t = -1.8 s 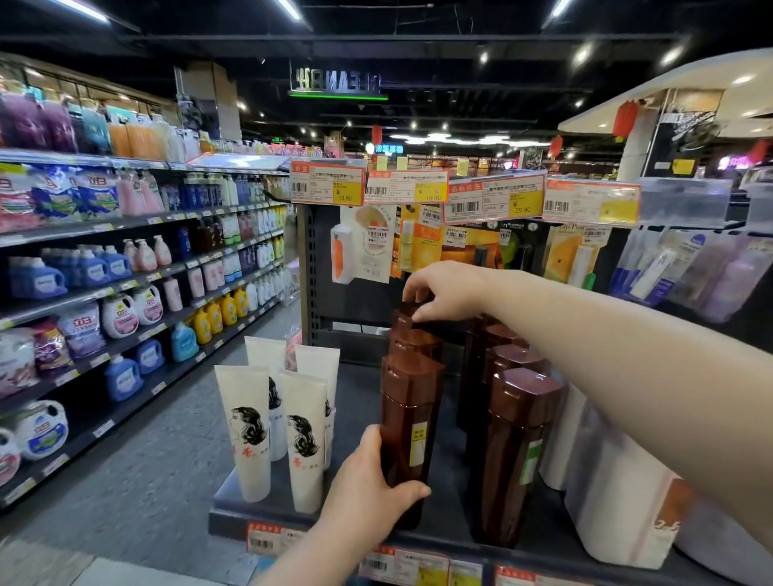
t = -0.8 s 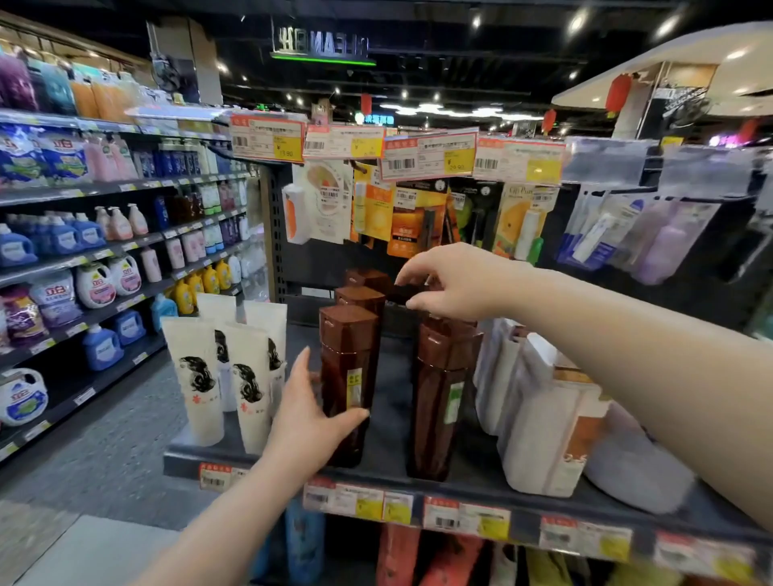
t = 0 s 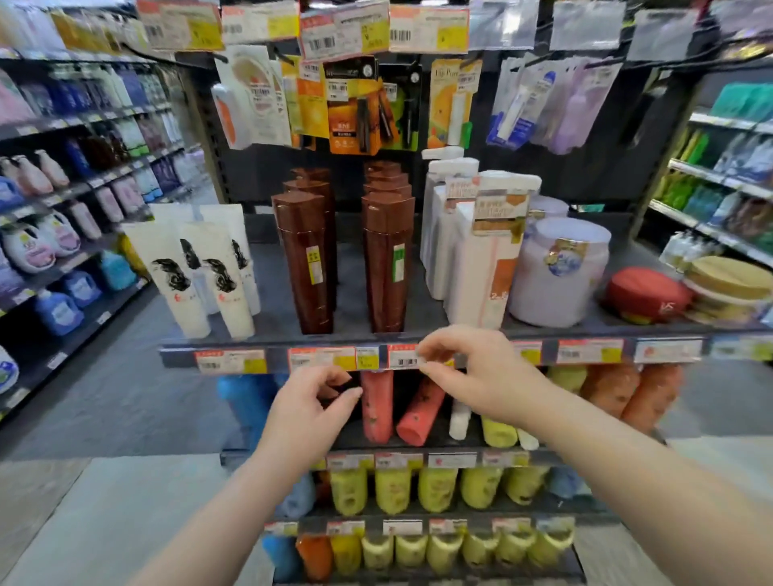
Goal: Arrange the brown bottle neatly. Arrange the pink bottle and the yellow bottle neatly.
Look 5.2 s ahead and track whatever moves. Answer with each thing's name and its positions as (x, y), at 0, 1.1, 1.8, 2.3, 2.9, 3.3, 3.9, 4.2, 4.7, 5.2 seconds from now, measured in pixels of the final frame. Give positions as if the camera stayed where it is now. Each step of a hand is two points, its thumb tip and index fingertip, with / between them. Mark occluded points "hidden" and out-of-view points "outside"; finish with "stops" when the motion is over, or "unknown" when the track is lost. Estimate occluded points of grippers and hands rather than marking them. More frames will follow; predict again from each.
pink bottle: (377, 406) (377, 406) (378, 389) (378, 391) (376, 391) (375, 393) (385, 394) stops
pink bottle: (422, 411) (422, 411) (423, 393) (416, 389) (409, 388) (409, 392) stops
yellow pump bottle: (498, 431) (498, 431) (498, 431) (498, 431) (498, 431) (498, 431) (498, 431) (495, 402) (492, 404) (499, 398)
left hand: (357, 387)/(353, 380) (393, 442)/(350, 402) (395, 411)/(369, 394) (396, 416)/(371, 392) (392, 421)/(368, 390) (393, 427)/(372, 406) (464, 427)/(459, 421) (498, 419)/(475, 397) (480, 409)/(473, 401) (503, 410)/(496, 400)
right hand: (421, 363)/(409, 355) (424, 410)/(428, 406) (412, 400)/(420, 391) (412, 424)/(414, 389) (400, 426)/(408, 386) (400, 429)/(417, 394) (494, 414)/(497, 401) (484, 398)/(497, 382) (472, 396)/(496, 376) (479, 395)/(486, 375)

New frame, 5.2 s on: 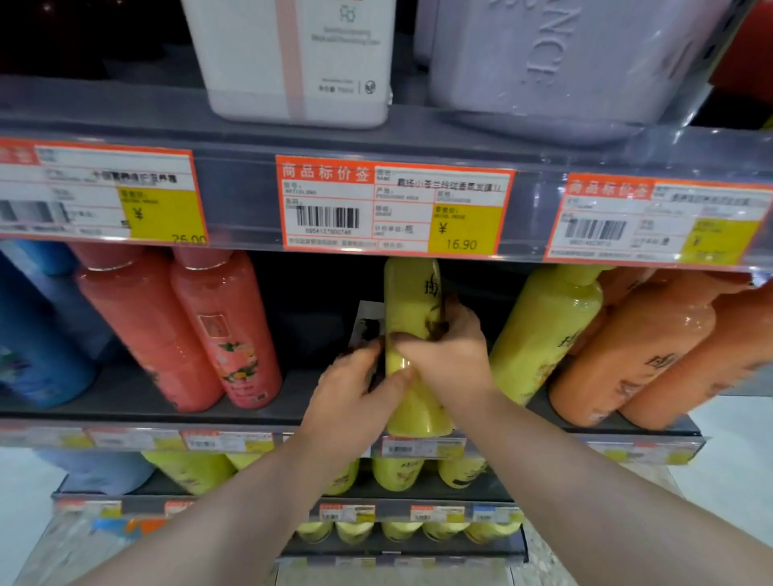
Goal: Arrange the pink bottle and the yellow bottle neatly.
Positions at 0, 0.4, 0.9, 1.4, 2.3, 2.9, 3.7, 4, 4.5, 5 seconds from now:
yellow pump bottle: (415, 344) (415, 325) (434, 325) (433, 336) stops
white tube with woman's head print: (366, 329) (366, 329) (366, 329) (372, 341) (357, 393) (271, 495) hidden hidden hidden hidden
white tube with woman's head print: (424, 375) (424, 375) (424, 375) (468, 371) (479, 409) outside hidden hidden hidden hidden
left hand: (418, 369)/(414, 346) (442, 375)/(391, 313) (443, 377)/(413, 322) (372, 377)/(350, 349) (364, 436)/(352, 405) outside/(249, 502) unknown
right hand: (379, 337)/(410, 301) (392, 332)/(422, 274) (427, 368)/(440, 322) (452, 397)/(463, 379) (470, 428)/(498, 410) outside unknown

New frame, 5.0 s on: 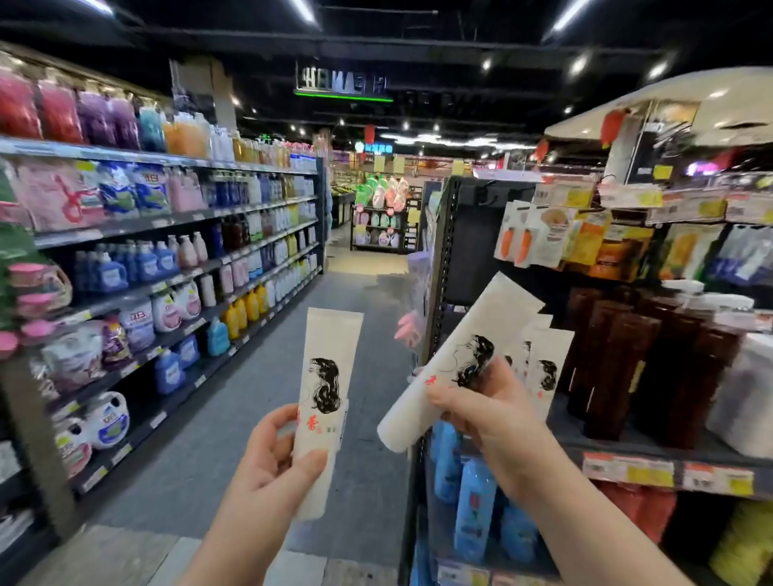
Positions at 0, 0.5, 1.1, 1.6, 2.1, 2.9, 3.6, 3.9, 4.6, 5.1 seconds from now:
white tube with woman's head print: (324, 405) (418, 262) (447, 270) (459, 281) (464, 286) (475, 321) (476, 323) (477, 325) (488, 304) (488, 304)
white tube with woman's head print: (463, 362) (501, 234) (511, 272) (511, 315) (519, 322) (527, 313) stops
left hand: (331, 451)/(313, 409) (419, 294)/(415, 272) (454, 298)/(450, 278) (465, 309)/(461, 291) (467, 315)/(463, 292) (476, 350)/(475, 331) (480, 344)/(480, 330) (481, 344)/(481, 330) (465, 326)/(463, 316) (462, 284)/(456, 283)
right hand: (421, 388)/(436, 354) (484, 250)/(488, 231) (514, 260)/(519, 253) (518, 311)/(522, 300) (525, 317)/(519, 310) (483, 289)/(481, 273) (484, 300)/(480, 299) (485, 301)/(481, 299) (488, 290)/(481, 285) (502, 285)/(492, 280)

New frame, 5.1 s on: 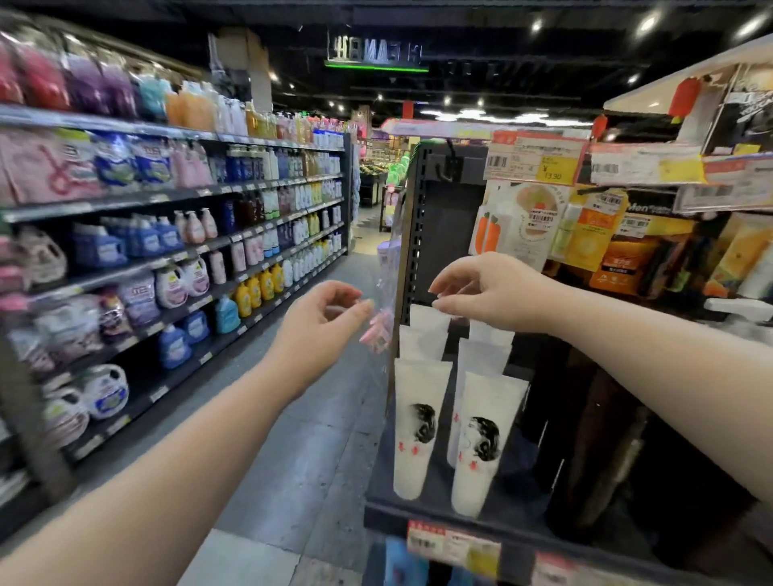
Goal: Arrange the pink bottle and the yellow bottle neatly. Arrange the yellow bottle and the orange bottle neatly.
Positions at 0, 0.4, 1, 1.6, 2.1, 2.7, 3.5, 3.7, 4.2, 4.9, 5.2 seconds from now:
left hand: (369, 295)/(367, 292) (439, 378)/(430, 361) outside outside outside outside outside outside outside outside outside
right hand: (428, 301)/(422, 290) (522, 381)/(511, 356) outside outside outside outside outside outside outside outside outside

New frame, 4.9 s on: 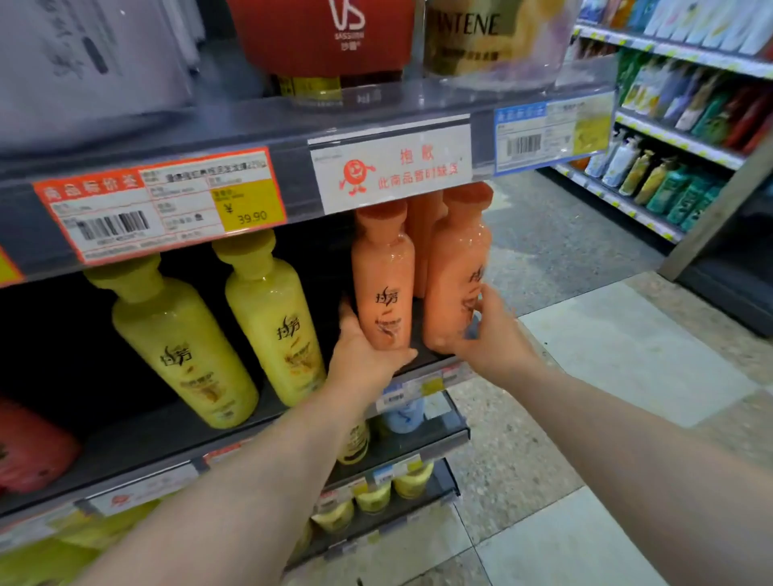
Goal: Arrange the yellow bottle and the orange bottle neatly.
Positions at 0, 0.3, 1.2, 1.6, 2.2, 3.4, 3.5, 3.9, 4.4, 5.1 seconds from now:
large lavender jar: (79, 60) (79, 60) (79, 60) (79, 60) (79, 60) outside outside outside stops
left hand: (415, 352)/(352, 304) (408, 352)/(372, 323) (424, 360)/(394, 322) (420, 143)/(378, 92) unknown
right hand: (433, 340)/(464, 290) (439, 331)/(460, 296) (454, 344)/(479, 284) (539, 50)/(520, 14) unknown

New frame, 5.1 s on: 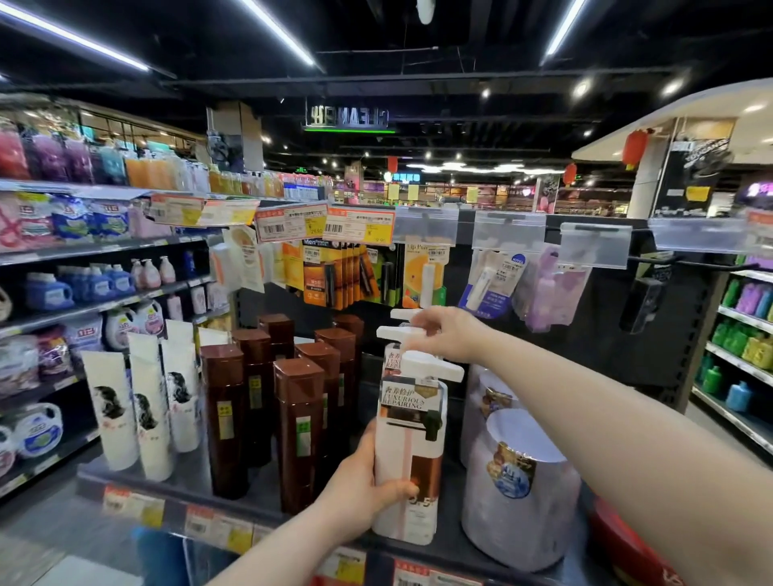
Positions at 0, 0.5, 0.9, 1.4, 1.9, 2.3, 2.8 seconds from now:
left hand: (419, 481)/(390, 411) (417, 477)/(389, 407) (418, 479)/(388, 410) (413, 497)/(368, 439) (242, 453)/(247, 442) (61, 420)/(60, 403) (37, 398)/(39, 369)
right hand: (403, 343)/(406, 321) (410, 346)/(407, 325) (412, 345)/(415, 321) (423, 330)/(430, 310) (332, 344)/(330, 334) (188, 369)/(208, 332) (207, 365)/(210, 341)

